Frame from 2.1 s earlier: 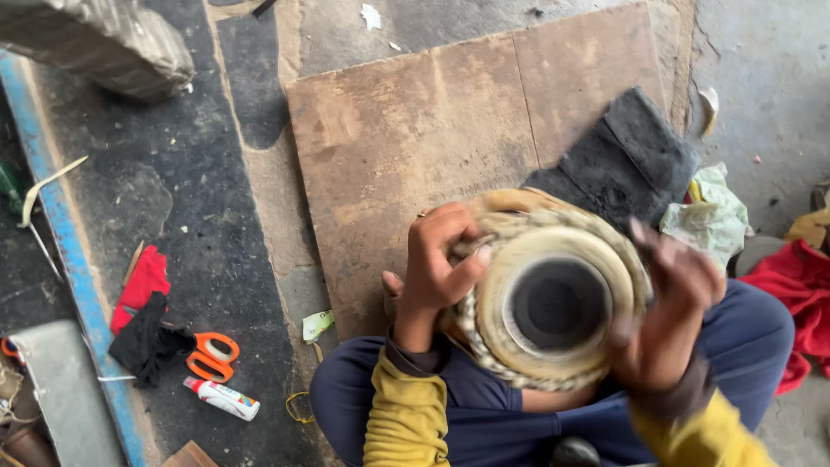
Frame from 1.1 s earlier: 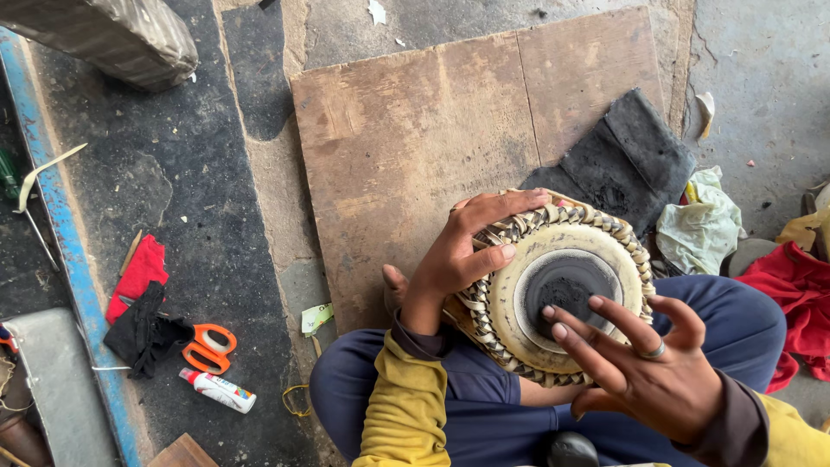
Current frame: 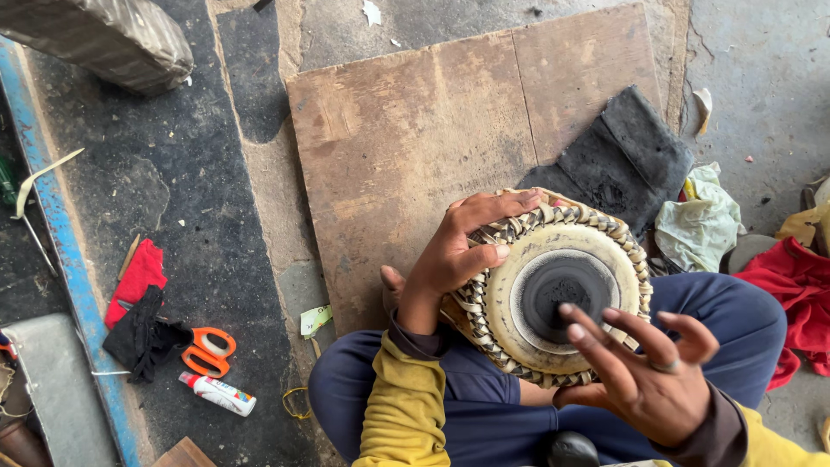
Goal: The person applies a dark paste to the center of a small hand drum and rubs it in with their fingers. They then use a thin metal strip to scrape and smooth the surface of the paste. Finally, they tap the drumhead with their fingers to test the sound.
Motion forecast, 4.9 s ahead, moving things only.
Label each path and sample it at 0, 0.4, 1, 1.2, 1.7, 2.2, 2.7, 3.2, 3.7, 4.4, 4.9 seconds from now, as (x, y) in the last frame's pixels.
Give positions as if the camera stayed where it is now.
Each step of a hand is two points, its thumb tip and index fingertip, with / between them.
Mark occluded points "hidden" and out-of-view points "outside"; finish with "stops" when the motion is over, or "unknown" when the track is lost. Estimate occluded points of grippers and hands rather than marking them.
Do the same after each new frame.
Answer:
small tabla hand drum: (558, 292) (555, 291) (558, 293) (559, 293) (561, 292) (556, 292) (553, 290) (554, 292) (556, 291) (559, 290) (583, 279)
left hand: (499, 256)/(533, 206) (496, 258)/(531, 206) (496, 259)/(532, 203) (501, 260)/(533, 206) (498, 258)/(533, 204) (494, 258)/(528, 205) (488, 260)/(525, 203) (490, 263)/(525, 208) (490, 262)/(525, 209) (491, 262)/(526, 206) (485, 273)/(512, 208)
right hand: (555, 401)/(576, 325) (541, 394)/(571, 297) (556, 402)/(568, 322) (541, 409)/(564, 302) (556, 429)/(590, 320) (539, 412)/(561, 303) (550, 451)/(569, 330) (530, 412)/(559, 305) (542, 434)/(580, 325) (542, 394)/(572, 306) (672, 314)/(711, 226)

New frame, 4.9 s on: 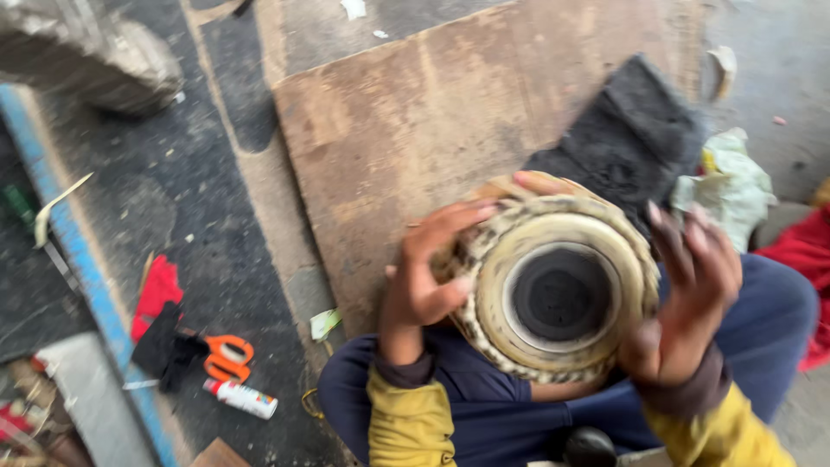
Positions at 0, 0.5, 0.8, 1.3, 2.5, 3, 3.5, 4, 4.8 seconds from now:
small tabla hand drum: (555, 285) (535, 289) stops
left hand: (459, 284)/(482, 216) (477, 275)/(503, 204) (467, 273)/(499, 209) stops
right hand: (640, 319)/(677, 222) (574, 413)/(570, 323) (549, 421)/(550, 318) (535, 402)/(551, 295) (526, 390)/(560, 295) (535, 393)/(552, 326) (520, 391)/(555, 296) (524, 411)/(559, 326) (516, 393)/(539, 302)

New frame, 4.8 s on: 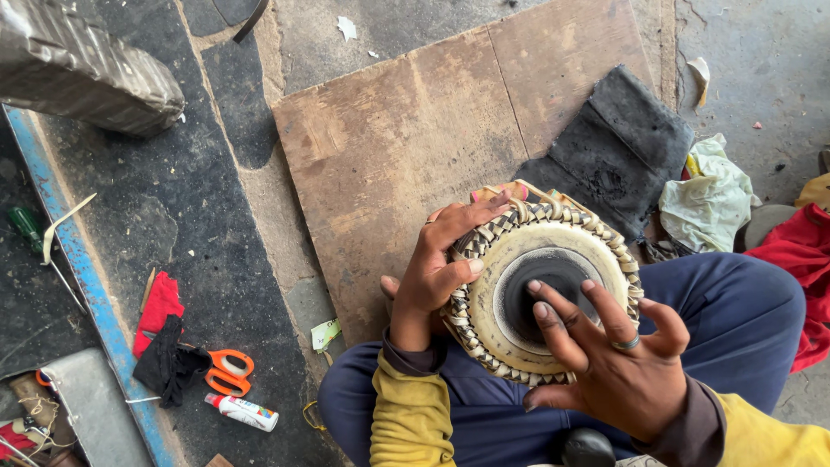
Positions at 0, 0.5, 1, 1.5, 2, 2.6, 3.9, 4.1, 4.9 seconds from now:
left hand: (473, 273)/(502, 207) (473, 268)/(506, 209) (419, 269)/(422, 241) (492, 270)/(509, 202) (492, 275)/(500, 211) (490, 273)/(497, 209) (489, 291)/(485, 212) stops
right hand: (523, 394)/(547, 302) (531, 393)/(585, 318) (624, 336)/(681, 232) (540, 403)/(559, 327) (536, 363)/(546, 311) (546, 352)/(572, 287) (566, 373)/(550, 321) (567, 377)/(546, 321) (551, 384)/(540, 299)

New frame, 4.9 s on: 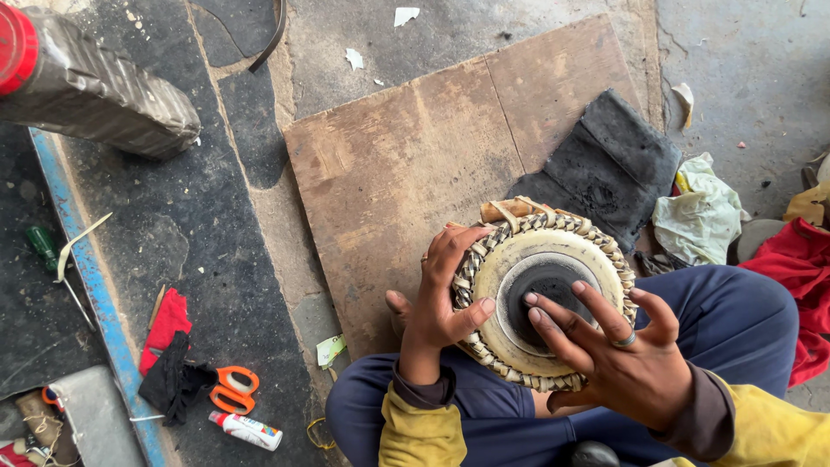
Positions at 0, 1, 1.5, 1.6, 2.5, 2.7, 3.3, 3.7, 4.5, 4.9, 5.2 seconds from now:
small tabla hand drum: (545, 297) (543, 297) (536, 286) (536, 287) (544, 285) (544, 285) (535, 289) stops
left hand: (492, 303)/(483, 230) (491, 305)/(481, 235) (469, 289)/(443, 273) (459, 280)/(420, 226) (489, 290)/(476, 223) (489, 291)/(474, 220) (482, 292)/(469, 224) (450, 272)/(438, 257) (488, 286)/(476, 211) stops
right hand: (553, 397)/(537, 310) (545, 377)/(558, 298) (574, 368)/(608, 283) (575, 385)/(586, 299) (561, 359)/(536, 290) (563, 355)/(541, 284) (581, 312)/(558, 274) (579, 365)/(586, 313) (571, 352)/(537, 311) (561, 360)/(529, 295) (564, 358)/(542, 283)

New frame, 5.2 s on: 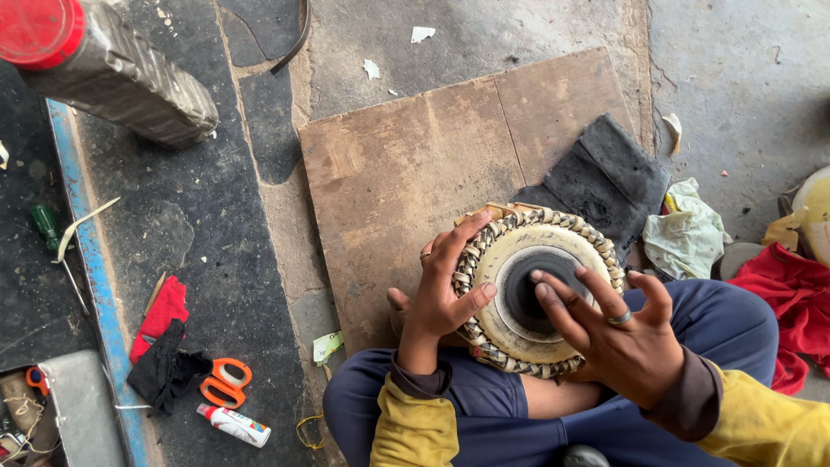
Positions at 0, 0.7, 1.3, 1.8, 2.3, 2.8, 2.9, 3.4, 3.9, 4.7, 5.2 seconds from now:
small tabla hand drum: (537, 291) (553, 283) (553, 283) (553, 283) (548, 292) (540, 296) (538, 296) (528, 299) (522, 284) (509, 276) (509, 276)
thin curved metal strip: (306, 29) (306, 29) (306, 29) (306, 29) (306, 29) (306, 29) (306, 29) (306, 29) (306, 29) (306, 29) outside
left hand: (493, 291)/(483, 217) (461, 321)/(422, 282) (574, 400)/(545, 350) (495, 263)/(478, 208) (494, 271)/(510, 219) (492, 268)/(509, 220) (489, 269)/(506, 220) (482, 260)/(497, 219) (478, 234)/(488, 194) (294, 98)/(257, 58) (269, 74)/(268, 72)
right hand: (562, 363)/(544, 286) (770, 360)/(662, 342) (750, 342)/(645, 331) (694, 383)/(658, 322) (552, 397)/(568, 306) (561, 393)/(558, 327) (560, 390)/(557, 325) (736, 253)/(756, 242) (681, 238)/(699, 224) (667, 246)/(679, 241) (664, 256)/(679, 253)

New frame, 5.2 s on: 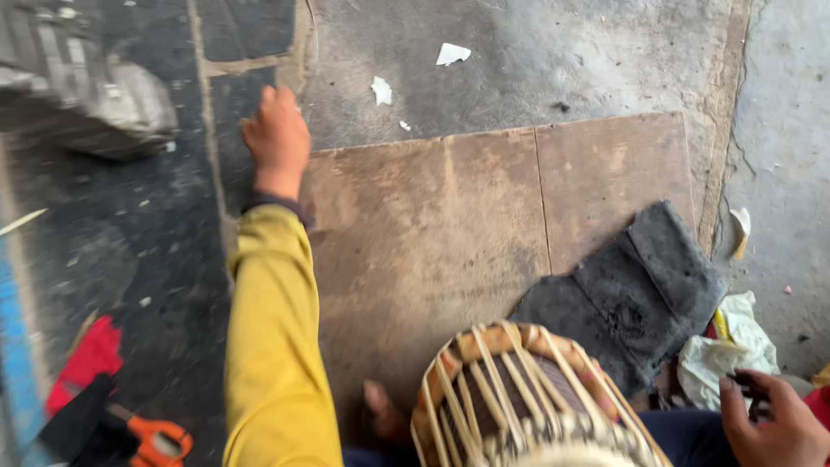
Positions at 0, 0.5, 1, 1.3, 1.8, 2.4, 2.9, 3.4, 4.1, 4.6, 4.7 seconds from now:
thin curved metal strip: (309, 16) outside outside outside outside outside outside outside outside outside outside
left hand: (288, 110)/(287, 107) outside outside outside outside outside outside outside outside outside outside
right hand: (723, 381)/(742, 381) outside outside outside outside outside outside outside outside outside outside

